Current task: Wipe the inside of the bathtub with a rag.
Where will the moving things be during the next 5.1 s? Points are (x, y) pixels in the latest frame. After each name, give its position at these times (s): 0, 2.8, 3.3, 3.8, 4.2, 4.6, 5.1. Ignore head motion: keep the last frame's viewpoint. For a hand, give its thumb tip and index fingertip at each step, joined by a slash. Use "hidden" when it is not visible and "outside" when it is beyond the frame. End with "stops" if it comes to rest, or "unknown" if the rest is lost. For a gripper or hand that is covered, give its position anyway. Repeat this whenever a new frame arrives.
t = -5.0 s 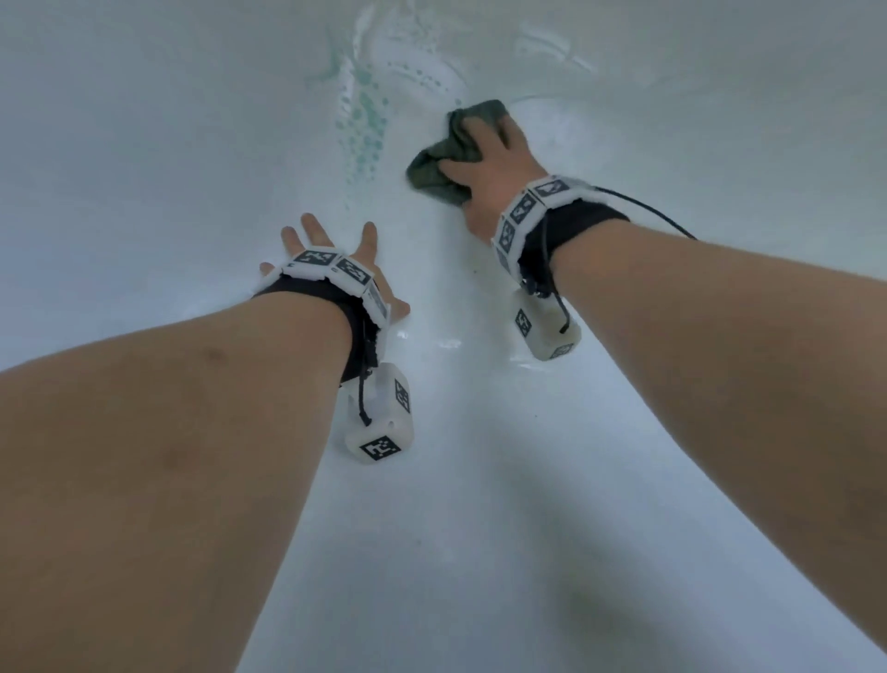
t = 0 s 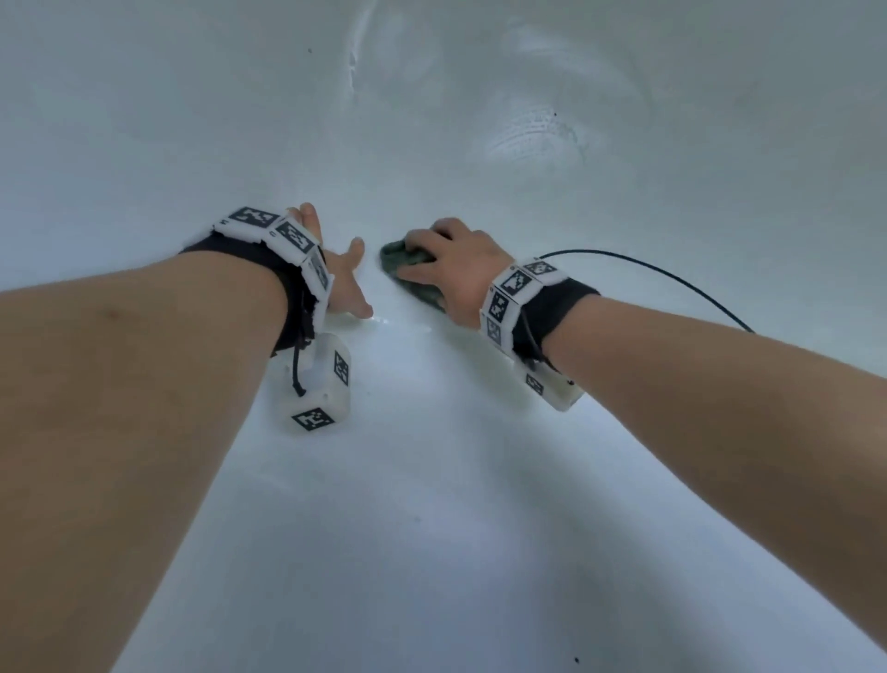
dark green rag: (407, 266) (526, 277) (718, 294) (787, 193) outside hidden hidden
left hand: (389, 314)/(353, 243) (463, 271)/(391, 207) (556, 275)/(492, 212) (619, 195)/(558, 172) (742, 112)/(657, 67) unknown
right hand: (426, 294)/(383, 265) (551, 316)/(511, 292) (715, 307)/(720, 269) (781, 206)/(784, 160) outside unknown

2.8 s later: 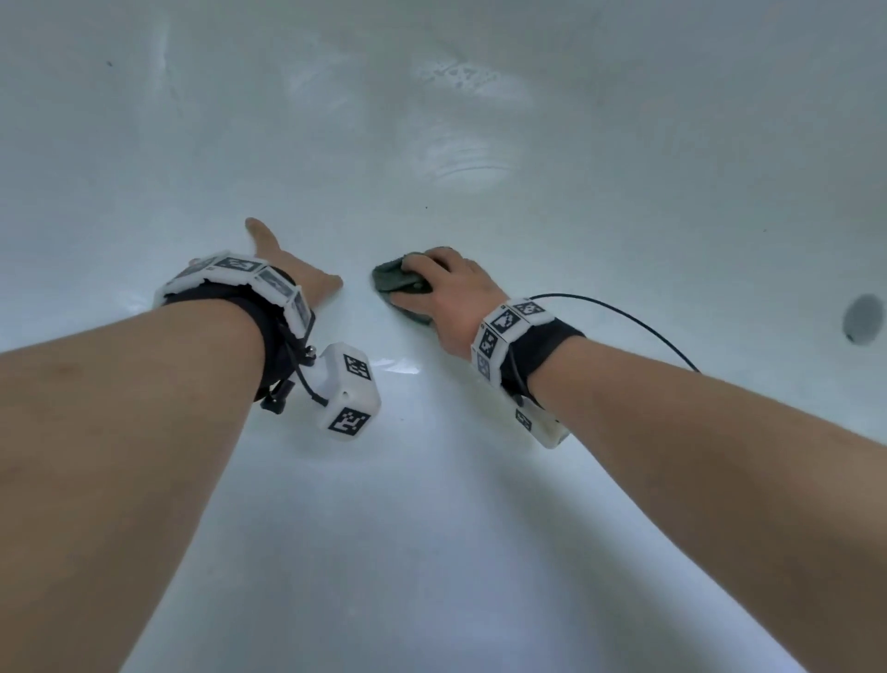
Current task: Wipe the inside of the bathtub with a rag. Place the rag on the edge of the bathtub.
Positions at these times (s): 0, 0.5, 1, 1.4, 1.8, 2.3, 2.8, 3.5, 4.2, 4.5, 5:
dark green rag: (401, 283) (601, 281) (628, 171) (736, 131) hidden hidden hidden hidden outside outside outside
left hand: (334, 283)/(247, 223) (435, 278)/(358, 220) (467, 187)/(411, 172) (480, 71)/(414, 38) unknown
right hand: (433, 320)/(389, 300) (600, 294)/(601, 256) (625, 186)/(622, 142) (719, 145)/(718, 72) unknown

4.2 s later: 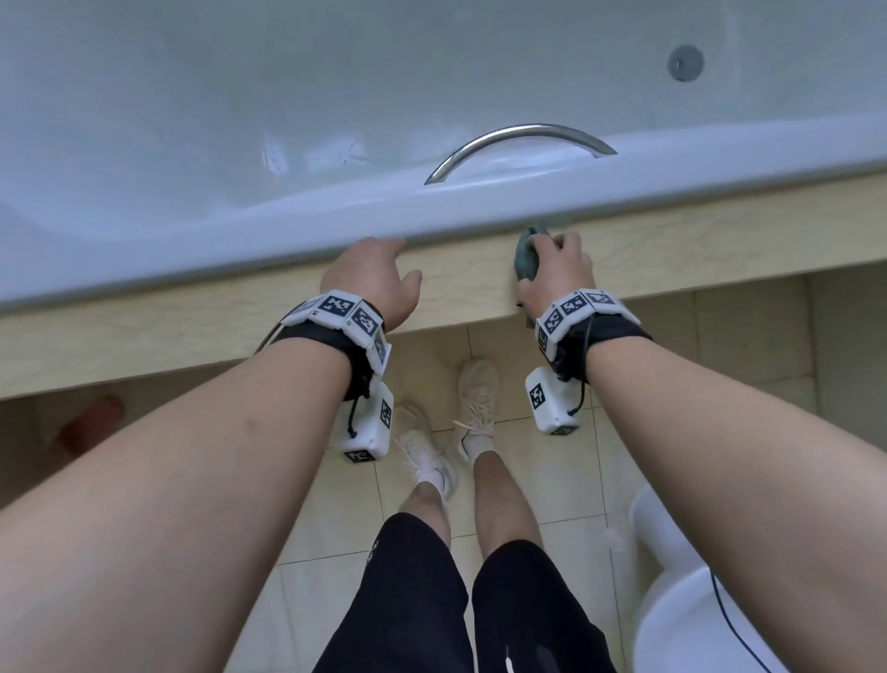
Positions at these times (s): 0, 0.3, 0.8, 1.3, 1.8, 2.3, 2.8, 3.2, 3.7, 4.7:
dark green rag: (527, 258) (518, 268) (529, 277) stops
left hand: (414, 267)/(397, 239) (425, 262)/(408, 240) (326, 117)/(305, 88) unknown
right hand: (532, 281)/(529, 253) (519, 268)/(528, 237) (466, 78)/(475, 34) unknown

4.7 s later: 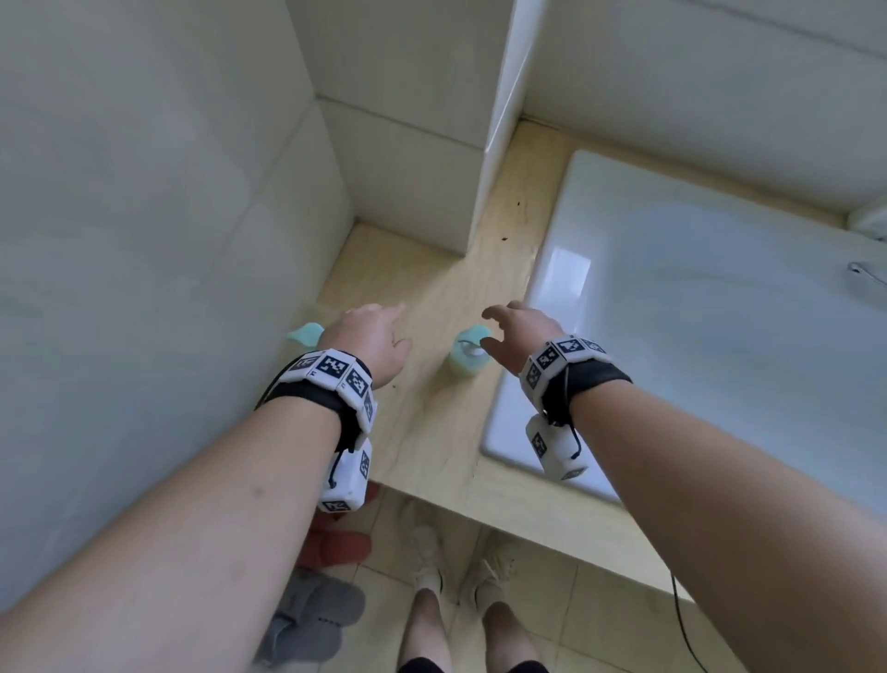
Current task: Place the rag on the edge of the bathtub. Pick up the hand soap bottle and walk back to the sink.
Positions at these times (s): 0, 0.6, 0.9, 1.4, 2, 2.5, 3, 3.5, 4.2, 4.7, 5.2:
mint green hand soap pump bottle: (468, 352) (468, 352) (467, 357) (505, 335) (754, 236) outside outside outside hidden hidden hidden
left hand: (408, 335)/(399, 297) (399, 350)/(389, 322) (400, 347)/(391, 318) (441, 307)/(432, 269) (721, 121)/(718, 29) outside unknown
right hand: (481, 335)/(483, 310) (468, 345)/(467, 323) (467, 347)/(469, 331) (514, 315)/(522, 299) outside unknown

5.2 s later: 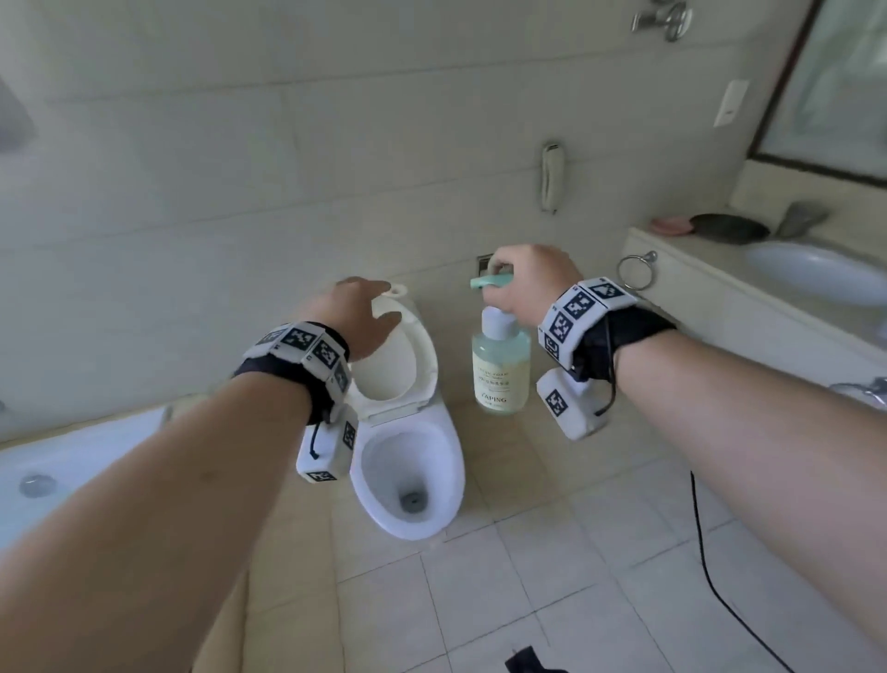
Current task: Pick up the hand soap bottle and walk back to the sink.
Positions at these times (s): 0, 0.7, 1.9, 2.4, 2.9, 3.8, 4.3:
mint green hand soap pump bottle: (500, 357) (613, 246) (710, 162) (748, 165) (750, 175) (728, 204) (729, 205)
left hand: (397, 311)/(386, 282) (548, 205)/(544, 190) (671, 144)/(671, 135) (714, 142)/(711, 134) (716, 154)/(713, 149) (703, 188)/(702, 188) (706, 189)/(703, 190)
right hand: (489, 290)/(489, 280) (622, 191)/(629, 188) (720, 132)/(727, 128) (752, 140)/(758, 137) (755, 157)/(757, 155) (737, 192)/(735, 194) (736, 193)/(731, 195)

